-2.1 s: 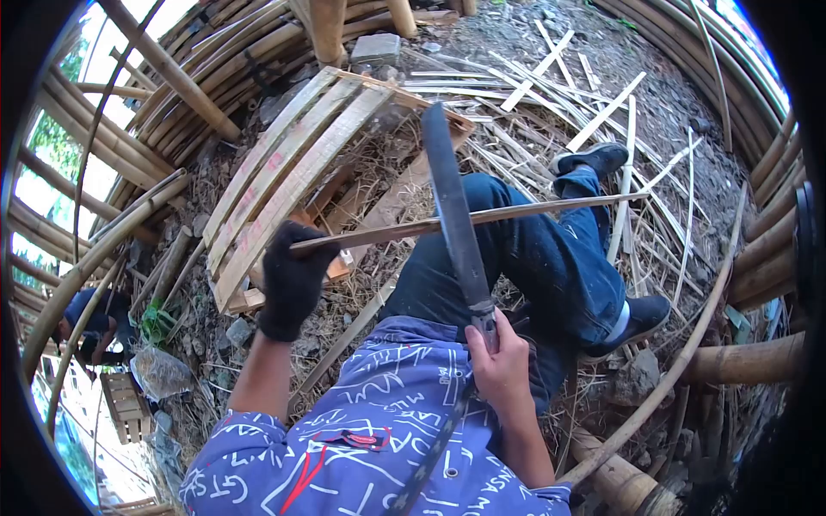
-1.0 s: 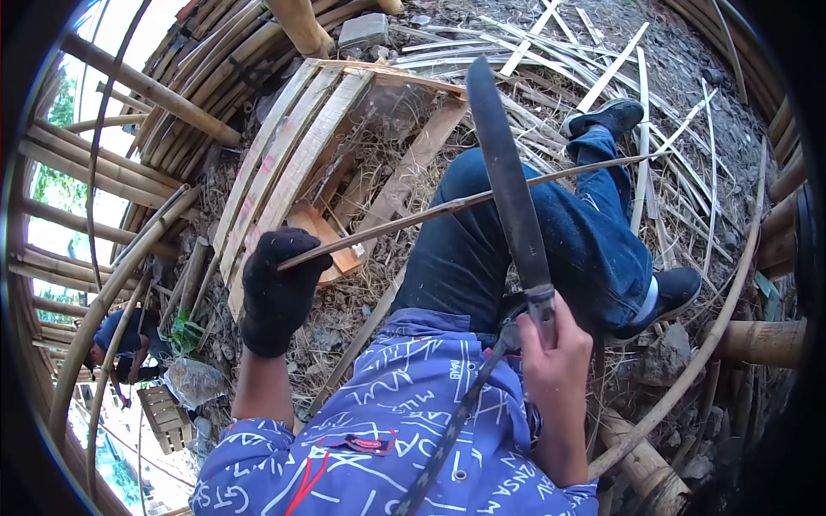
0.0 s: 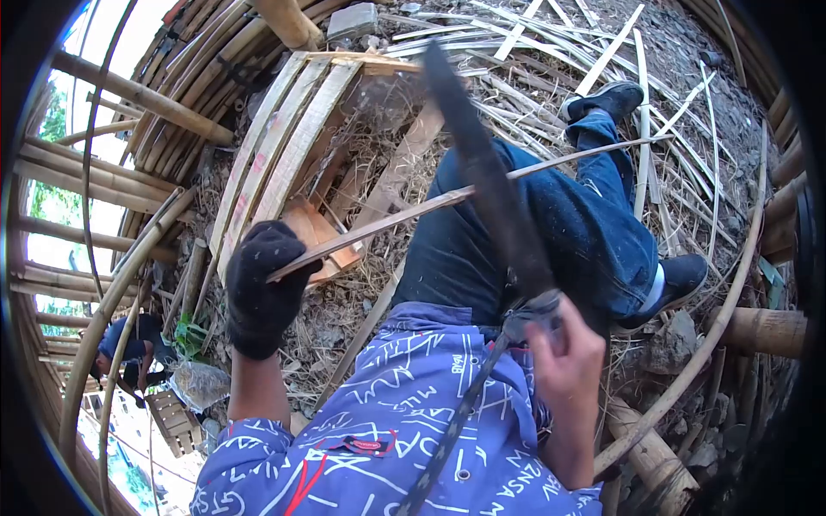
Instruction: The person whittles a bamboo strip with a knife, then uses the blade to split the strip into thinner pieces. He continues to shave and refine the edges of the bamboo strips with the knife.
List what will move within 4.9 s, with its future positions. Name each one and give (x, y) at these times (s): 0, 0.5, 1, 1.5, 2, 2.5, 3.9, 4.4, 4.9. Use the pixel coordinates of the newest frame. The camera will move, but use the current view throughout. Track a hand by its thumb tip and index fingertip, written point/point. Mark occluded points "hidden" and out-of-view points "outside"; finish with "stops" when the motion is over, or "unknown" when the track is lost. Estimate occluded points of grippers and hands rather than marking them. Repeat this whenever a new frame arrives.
long dark machete knife: (494, 193) (441, 201) (525, 186) (515, 184) (528, 196) (512, 188) (527, 201) stops
left hand: (324, 253)/(300, 245) (326, 241)/(303, 235) (315, 236)/(292, 235) (311, 237)/(285, 234) (312, 235)/(287, 229) (296, 228)/(281, 222) (303, 219)/(297, 208) (298, 218)/(298, 205) (294, 209)/(295, 200)
right hand: (531, 324)/(545, 292) (502, 342)/(522, 301) (525, 326)/(545, 293) (546, 335)/(554, 306) (536, 342)/(551, 310) (539, 333)/(552, 302) (535, 330)/(549, 299) (542, 320)/(547, 302) (544, 321)/(548, 299)

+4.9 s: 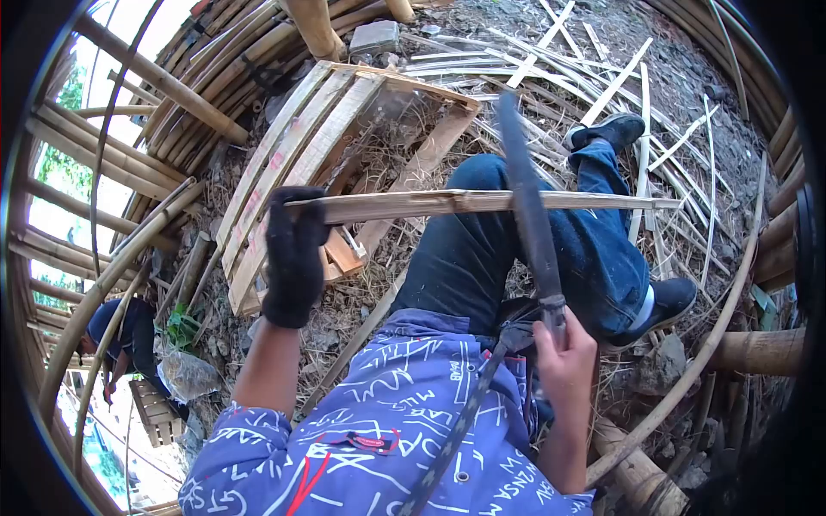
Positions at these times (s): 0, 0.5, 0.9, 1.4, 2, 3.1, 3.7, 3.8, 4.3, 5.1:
long dark machete knife: (532, 217) (501, 214) (525, 213) (582, 240) (611, 265) (614, 274) (630, 266) (630, 268) (610, 270) (634, 284)
long flat bamboo strip: (478, 200) (472, 194) (459, 178) (388, 160) (450, 169) (452, 143) (371, 104) (364, 120) (333, 26) (564, 153)
left hand: (319, 199)/(320, 192) (312, 183)/(313, 177) (287, 171)/(291, 166) (158, 161)/(172, 154) (296, 137)/(314, 135) (382, 105)/(417, 121) (105, 142)/(206, 135) (62, 187)/(159, 161) unknown
right hand: (537, 324)/(543, 305) (524, 334)/(531, 312) (533, 328)/(539, 305) (572, 342)/(576, 323) (595, 372)/(610, 348) (599, 369)/(612, 347) (604, 372)/(619, 350) (603, 373)/(619, 350) (588, 373)/(602, 351) (604, 377)/(619, 358)

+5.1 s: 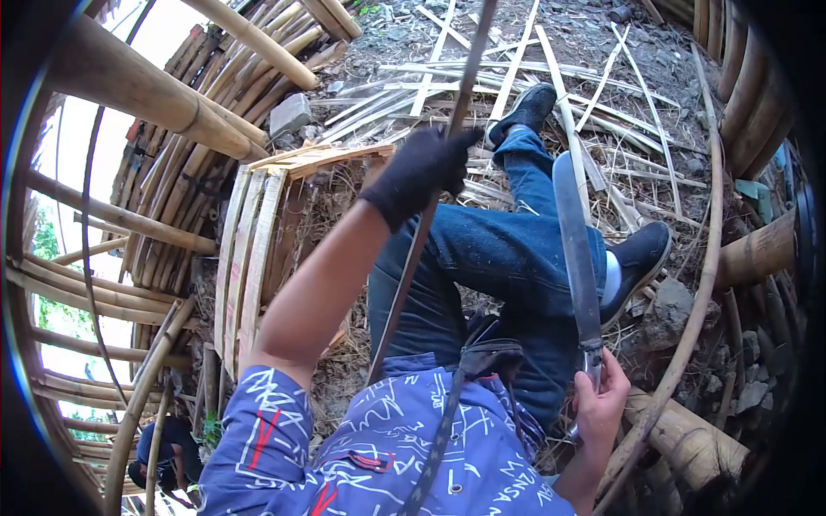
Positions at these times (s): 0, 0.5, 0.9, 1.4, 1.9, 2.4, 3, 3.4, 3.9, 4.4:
long dark machete knife: (580, 268) (589, 250) (597, 238) (580, 212) (501, 221) (570, 184) (524, 184) (514, 192) (530, 190) (535, 188)
long flat bamboo strip: (435, 187) (464, 223) (448, 234) (453, 241) (483, 266) (549, 243) (551, 246) (556, 248) (540, 268) (544, 278)
left hand: (478, 134)/(462, 151) (474, 226)/(469, 203) (457, 237)/(463, 227) (461, 240)/(462, 247) (477, 287)/(482, 283) (552, 258)/(543, 267) (547, 271)/(537, 263) (548, 279)/(539, 263) (518, 305)/(515, 316) (510, 305)/(498, 329)
right hand: (577, 373)/(592, 346) (585, 355)/(601, 329) (582, 346)/(597, 321) (575, 333)/(596, 309) (538, 304)/(549, 283) (570, 265)/(579, 276) (575, 267)/(600, 272) (579, 274)/(614, 273) (579, 281)/(612, 282) (601, 279)/(631, 280)

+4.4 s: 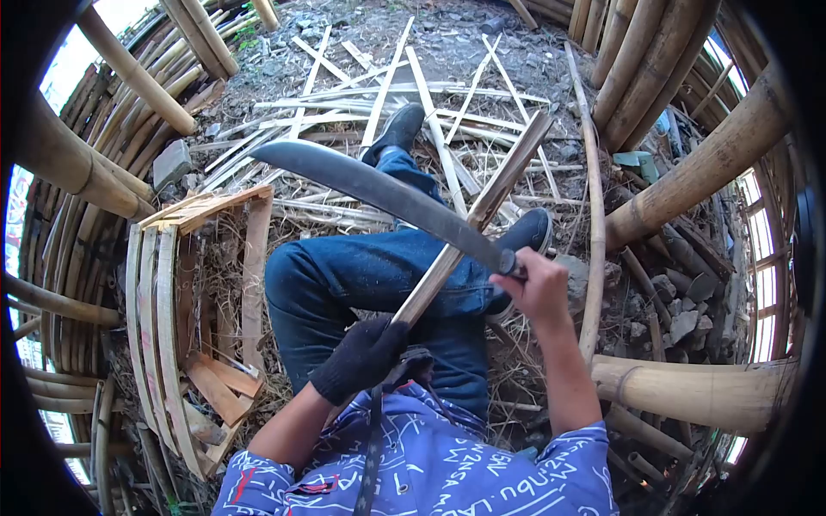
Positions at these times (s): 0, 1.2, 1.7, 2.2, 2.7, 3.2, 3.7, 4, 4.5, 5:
long dark machete knife: (407, 205) (392, 194) (496, 152) (379, 204) (329, 232) (319, 242) (398, 144) (431, 144) (443, 140) (398, 218)
long flat bamboo strip: (430, 283) (402, 281) (381, 282) (382, 276) (385, 283) (378, 292) (382, 286) (383, 277) (384, 258) (391, 245)
left hand: (404, 314)/(400, 338) (378, 316)/(375, 350) (362, 323)/(360, 351) (360, 318)/(362, 344) (375, 343)/(372, 350) (359, 325)/(370, 349) (361, 333)/(368, 348) (367, 357)/(365, 345) (364, 312)/(365, 329) (369, 298)/(367, 297)
right hand: (484, 271)/(514, 265) (460, 277)/(494, 269) (503, 244)/(525, 249) (459, 290)/(491, 282) (425, 303)/(467, 291) (418, 302)/(459, 286) (455, 250)/(486, 248) (468, 233)/(498, 237) (473, 243)/(494, 248) (479, 275)/(518, 263)

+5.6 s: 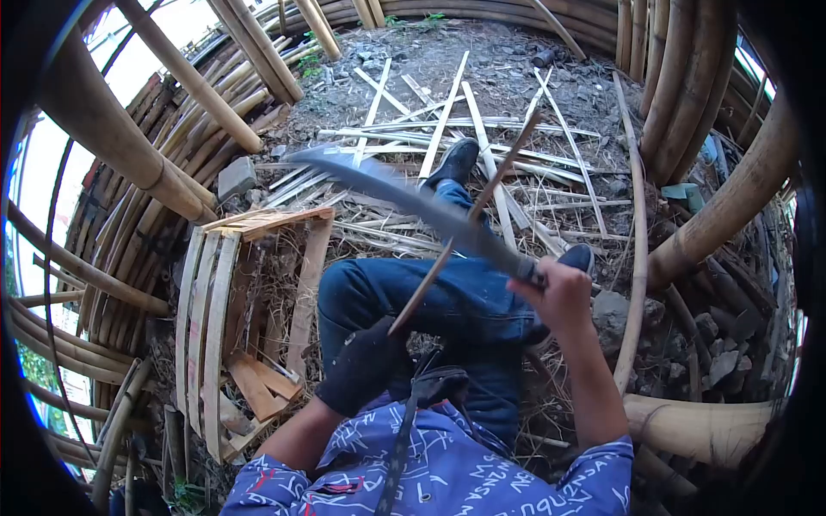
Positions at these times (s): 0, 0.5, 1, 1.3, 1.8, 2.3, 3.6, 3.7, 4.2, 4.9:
long dark machete knife: (432, 214) (418, 202) (398, 228) (426, 194) (386, 241) (373, 252) (393, 237) (452, 180) (469, 221) (457, 223)
long flat bamboo strip: (422, 289) (426, 289) (412, 295) (406, 301) (417, 298) (411, 298) (388, 304) (356, 296) (348, 289) (322, 282)
left hand: (402, 341)/(405, 333) (398, 340)/(404, 332) (393, 339)/(398, 332) (390, 345)/(395, 335) (398, 330)/(403, 344) (395, 332)/(398, 354) (375, 346)/(375, 356) (354, 339)/(357, 353) (341, 316)/(349, 344) (319, 280)/(333, 305)
right hand: (502, 285)/(540, 281) (488, 285)/(524, 279) (473, 289)/(515, 281) (473, 282)/(511, 279) (464, 295)/(502, 291) (455, 302)/(499, 293) (469, 286)/(513, 279) (494, 264)/(530, 270) (497, 285)/(525, 306) (471, 303)/(478, 328)

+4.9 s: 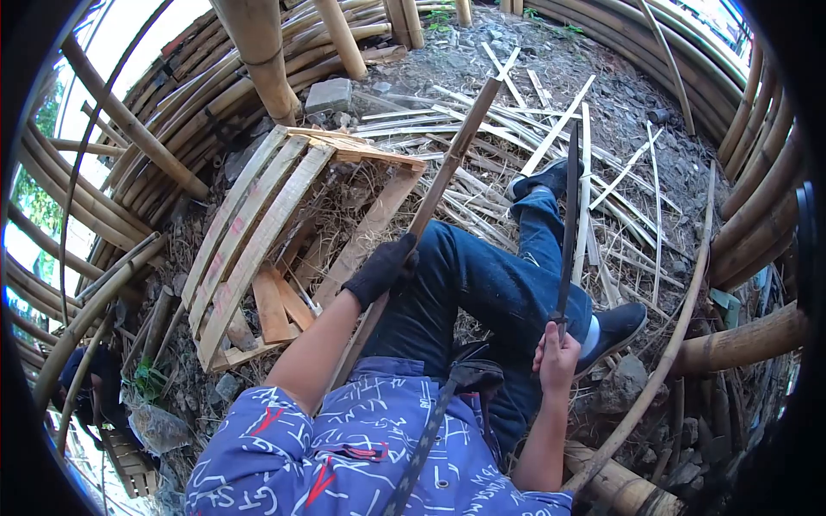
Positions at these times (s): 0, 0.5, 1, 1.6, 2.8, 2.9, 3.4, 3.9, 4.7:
long dark machete knife: (569, 239) (547, 228) (499, 229) (408, 215) (436, 208) (437, 210) (484, 187) (464, 199) (457, 202)
long flat bamboo strip: (413, 235) (407, 241) (402, 240) (409, 245) (423, 251) (420, 253) (425, 257) (426, 258) (413, 275)
left hand: (411, 231)/(413, 262) (399, 245)/(412, 263) (391, 244)/(403, 259) (403, 247)/(416, 260) (410, 263)/(414, 273) (413, 263)/(415, 276) (415, 264)/(415, 277) (413, 265)/(413, 281) (421, 282)/(415, 287)
right hand: (551, 317)/(543, 342) (529, 320)/(524, 342) (496, 324)/(497, 347) (449, 294)/(471, 316) (473, 274)/(498, 292) (474, 274)/(500, 290) (504, 260)/(525, 275) (496, 264)/(520, 274) (492, 266)/(517, 278)

